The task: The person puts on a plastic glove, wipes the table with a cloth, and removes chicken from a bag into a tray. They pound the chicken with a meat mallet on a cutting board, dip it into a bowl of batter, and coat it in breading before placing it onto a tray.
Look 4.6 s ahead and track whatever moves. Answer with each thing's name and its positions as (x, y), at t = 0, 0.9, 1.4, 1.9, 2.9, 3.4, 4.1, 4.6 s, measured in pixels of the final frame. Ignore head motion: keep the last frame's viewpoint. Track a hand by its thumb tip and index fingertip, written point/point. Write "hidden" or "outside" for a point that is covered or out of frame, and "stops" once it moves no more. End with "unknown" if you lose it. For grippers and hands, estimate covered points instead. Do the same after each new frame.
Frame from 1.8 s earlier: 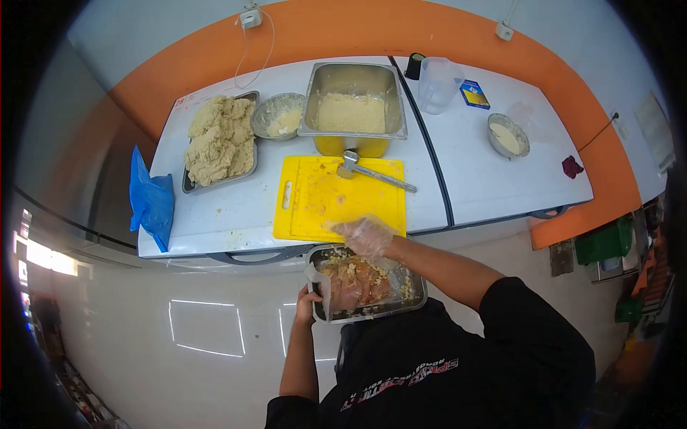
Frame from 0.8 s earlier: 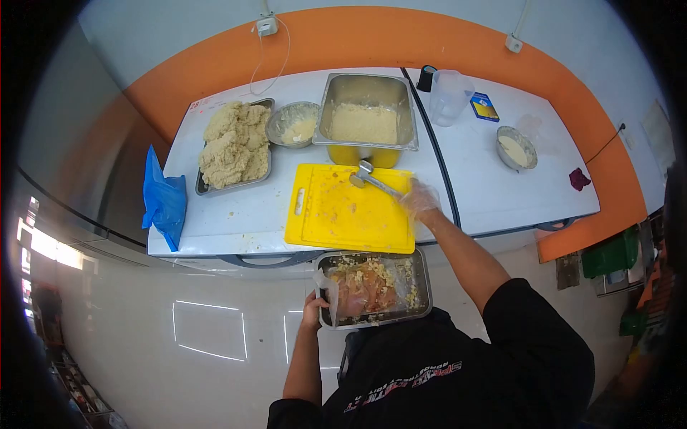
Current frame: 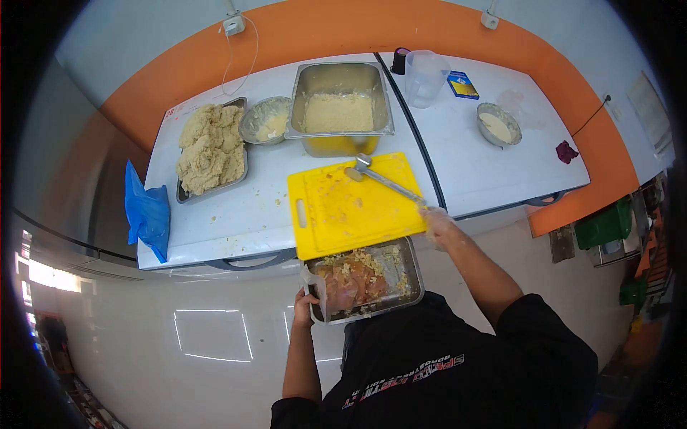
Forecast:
shallow steel tray with food scraps: (362, 280) (372, 279) (381, 276) stops
clear plastic bag of chicken: (349, 283) (359, 282) (368, 281) stops
yellow cutting board: (356, 205) (408, 195) (402, 196) stops
metal meat mallet: (384, 180) (438, 173) stops
left hand: (315, 297)/(318, 282) (323, 296)/(326, 280) (332, 294)/(334, 276) stops
right hand: (417, 204)/(412, 208) (410, 201)/(409, 191) (394, 172)/(390, 157) (371, 174)/(363, 166) (382, 228)/(366, 214) (382, 242)/(365, 235) (372, 245)/(354, 229) (385, 237)/(374, 229)

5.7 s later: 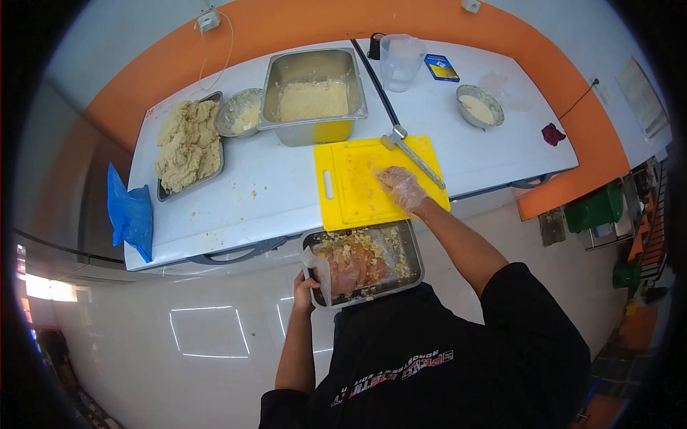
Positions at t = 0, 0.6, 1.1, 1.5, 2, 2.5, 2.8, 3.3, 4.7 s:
shallow steel tray with food scraps: (362, 264) (359, 264) (323, 284) (278, 290) (247, 288) stops
clear plastic bag of chicken: (349, 267) (346, 267) (314, 293) (268, 297) (238, 291) stops
left hand: (315, 282)/(317, 266) (314, 282)/(315, 265) (284, 317)/(282, 300) (241, 316)/(242, 301) (210, 299)/(217, 284) stops
right hand: (382, 180)/(376, 174) (352, 240)/(343, 232) (310, 207)/(304, 194) (254, 187)/(251, 174) (228, 218)/(226, 209) (240, 226)/(233, 221) (249, 181)/(246, 169) (217, 207)/(213, 198) (217, 247)/(219, 239)

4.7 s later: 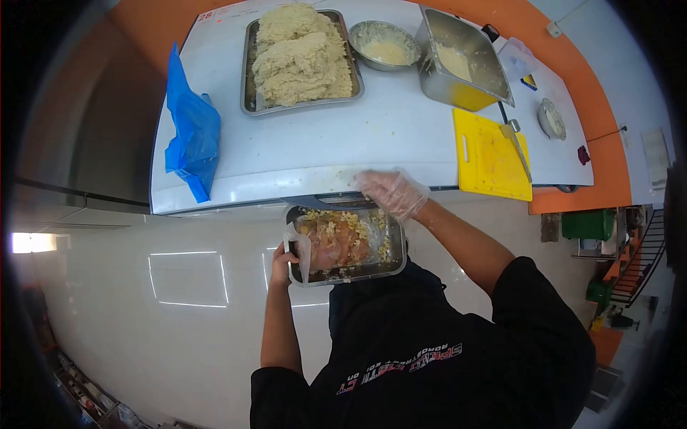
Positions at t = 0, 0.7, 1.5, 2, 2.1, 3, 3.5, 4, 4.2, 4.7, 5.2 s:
shallow steel tray with food scraps: (347, 243) (353, 247) (389, 263) (532, 197) (539, 198) (543, 171) (529, 154) (531, 148) stops
clear plastic bag of chicken: (333, 245) (338, 251) (377, 279) (514, 195) (525, 196) (536, 161) (521, 142) (525, 137) stops
yellow cutting board: (493, 157) (493, 157) (493, 157) (493, 157) (493, 157) (481, 158) (446, 168) (451, 166) (452, 165) (446, 166) (442, 140)
metal meat mallet: (518, 149) (518, 149) (518, 149) (518, 149) (518, 149) (506, 153) (476, 165) (485, 172) (488, 163) (483, 175) (474, 134)
left hand: (294, 257)/(297, 237) (305, 268)/(307, 251) (375, 311)/(366, 282) (508, 200)/(505, 184) (524, 192)/(520, 179) (462, 188)/(463, 174) (421, 203)/(418, 190) (416, 194)/(408, 180) (414, 194)/(407, 180) (416, 191)/(410, 165) (410, 186)/(397, 163)
right hand: (364, 187)/(359, 177) (378, 232)/(371, 221) (487, 249)/(486, 239) (568, 211)/(556, 202) (564, 220)/(555, 212) (551, 202)/(547, 198) (535, 185)/(530, 182) (514, 193)/(501, 194) (503, 179)/(489, 181) (488, 193)/(481, 190) (499, 158)/(492, 152)

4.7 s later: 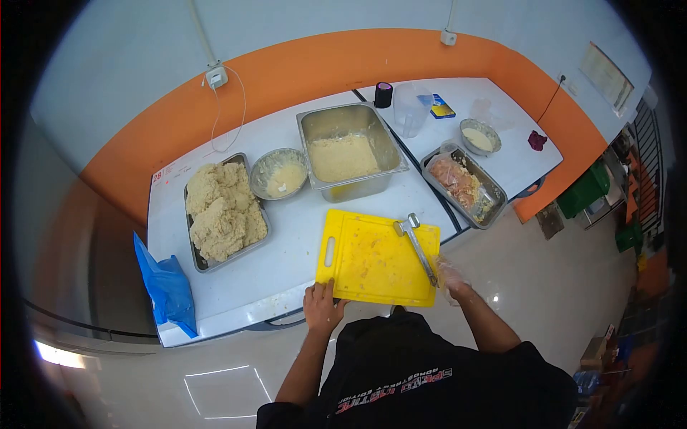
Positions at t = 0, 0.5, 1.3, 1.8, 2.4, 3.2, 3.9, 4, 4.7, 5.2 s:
clear plastic bag of chicken: (454, 179) (454, 179) (454, 179) (454, 179) (454, 179) (454, 179) (453, 180) (450, 185) (477, 160) (468, 153)
yellow cutting board: (378, 258) (355, 243) stops
metal meat mallet: (418, 248) (383, 221) (389, 220) (389, 216) stops
steel bowl of batter with spoon: (480, 137) (480, 137) (480, 137) (465, 133) (470, 148) (416, 214) (410, 209) stops
left hand: (346, 298)/(331, 280) (339, 296)/(318, 283) (352, 289)/(319, 269) (349, 290)/(317, 274) (367, 281)/(337, 254) (348, 296)/(315, 261) (343, 290)/(305, 269) (338, 287)/(300, 273) (318, 289)/(287, 290) (311, 296)/(284, 297)
right hand: (435, 259)/(431, 258) (420, 228)/(416, 223) (492, 147)/(488, 149) (478, 147)/(474, 146) (495, 154)/(490, 156) (445, 218)/(440, 223) (455, 152)/(452, 146) (453, 155)/(452, 153) (498, 120)/(494, 120) (504, 136)/(503, 135)

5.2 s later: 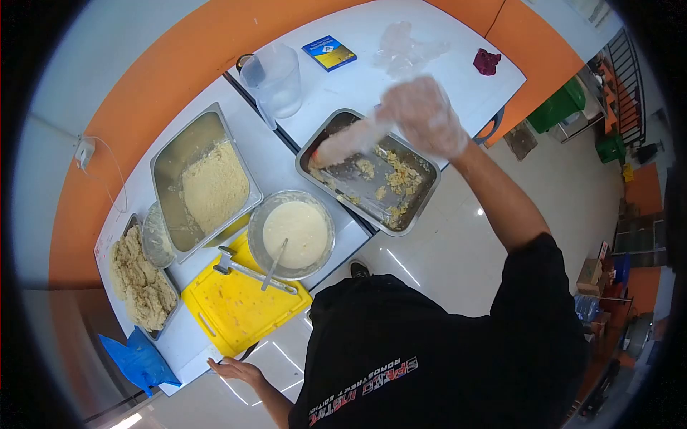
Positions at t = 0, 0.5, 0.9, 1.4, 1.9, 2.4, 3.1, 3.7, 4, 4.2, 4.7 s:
clear plastic bag of chicken: (349, 142) (367, 176) (366, 171) (339, 132) (337, 129) (334, 131) (337, 130) (335, 139) (347, 133) (347, 139) (366, 156)
left hand: (225, 356)/(209, 357) (239, 359)/(225, 359) (242, 368)/(231, 370) (249, 372)/(236, 376) (250, 375)/(240, 381) (251, 380)/(239, 387) (232, 382)/(217, 388) (291, 158)/(285, 149) (321, 132)/(319, 130) (313, 124)/(324, 125) (362, 151)/(361, 141)
right hand: (396, 117)/(391, 118) (415, 204)/(412, 201) (415, 170)/(414, 171) (326, 85)/(324, 89) (318, 87)/(325, 82) (331, 99)/(330, 86) (342, 85)/(352, 79) (362, 100)/(354, 95) (383, 103)/(379, 96) (378, 112)/(376, 109) (376, 109)/(375, 108)

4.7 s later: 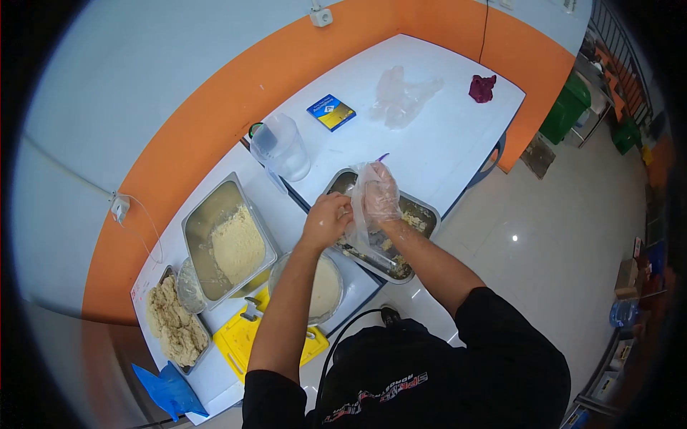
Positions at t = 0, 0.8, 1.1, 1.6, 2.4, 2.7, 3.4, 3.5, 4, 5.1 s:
clear plastic bag of chicken: (366, 212) (373, 217) (379, 220) (389, 229) (376, 225) (371, 224) (364, 227) (363, 223) (356, 209) (284, 283)
left hand: (354, 213)/(353, 203) (376, 220)/(378, 214) (389, 225)/(390, 221) (378, 239)/(381, 234) (384, 253)/(386, 246) (377, 258)/(379, 251) (297, 325)/(297, 316) (287, 343)/(289, 337) (281, 373)/(281, 366) (244, 358)/(240, 344)
right hand: (364, 171)/(363, 170) (395, 176)/(388, 187) (407, 176)/(398, 186) (394, 178)/(390, 198) (391, 200)/(396, 196) (384, 193)/(392, 188) (375, 226)/(367, 214) (373, 219)/(367, 206) (367, 196)/(365, 191) (233, 347)/(227, 334)

